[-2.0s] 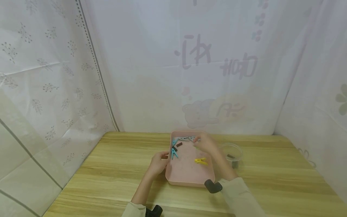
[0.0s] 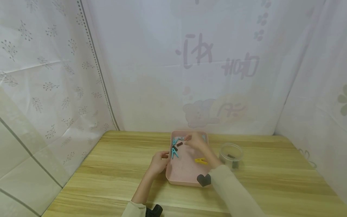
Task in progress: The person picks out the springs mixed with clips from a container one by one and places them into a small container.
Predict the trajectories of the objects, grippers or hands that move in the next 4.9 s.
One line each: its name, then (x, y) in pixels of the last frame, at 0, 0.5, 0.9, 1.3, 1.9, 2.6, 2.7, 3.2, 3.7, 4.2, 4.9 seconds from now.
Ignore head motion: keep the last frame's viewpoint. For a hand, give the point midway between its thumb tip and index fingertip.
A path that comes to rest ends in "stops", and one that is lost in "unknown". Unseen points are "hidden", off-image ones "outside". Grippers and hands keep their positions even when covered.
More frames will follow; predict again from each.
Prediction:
right hand: (191, 142) (190, 143) (189, 143) (188, 144) (188, 144) (185, 145) (184, 145) (186, 145) (186, 149) (186, 147) (188, 145)

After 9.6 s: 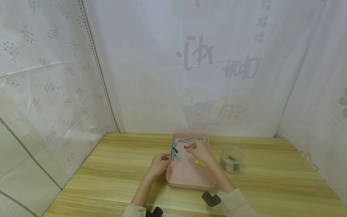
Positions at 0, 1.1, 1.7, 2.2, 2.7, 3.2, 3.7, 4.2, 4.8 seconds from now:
small reddish-brown spring: (186, 147) (191, 148) (193, 148) (194, 149) (195, 149) (198, 147) (202, 146) (204, 145) (208, 145)
right hand: (193, 150) (198, 151) (199, 151) (201, 152) (202, 152) (205, 151) (208, 149) (211, 148) (214, 147)

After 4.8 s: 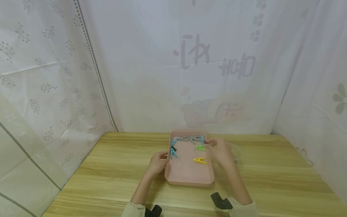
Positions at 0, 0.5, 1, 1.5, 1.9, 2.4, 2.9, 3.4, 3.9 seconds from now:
small reddish-brown spring: (205, 142) (208, 142) (212, 141) (216, 141) (219, 142) (220, 142) (224, 143) (226, 144) (228, 145)
right hand: (212, 145) (214, 144) (218, 144) (223, 144) (225, 144) (227, 145) (231, 146) (234, 146) (236, 147)

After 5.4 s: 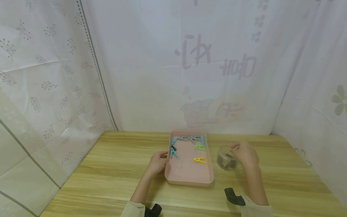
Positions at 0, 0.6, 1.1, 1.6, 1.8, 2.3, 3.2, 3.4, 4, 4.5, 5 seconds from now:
right hand: (238, 149) (236, 147) (232, 146) (227, 145) (225, 145) (218, 145) (208, 146) (206, 147) (199, 146) (196, 146) (192, 147)

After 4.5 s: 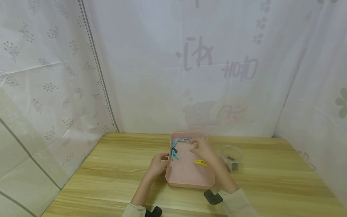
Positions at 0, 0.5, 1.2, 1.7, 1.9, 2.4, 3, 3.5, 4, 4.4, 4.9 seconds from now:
right hand: (197, 148) (193, 149) (191, 149) (187, 149) (187, 149) (186, 150) (184, 151) stops

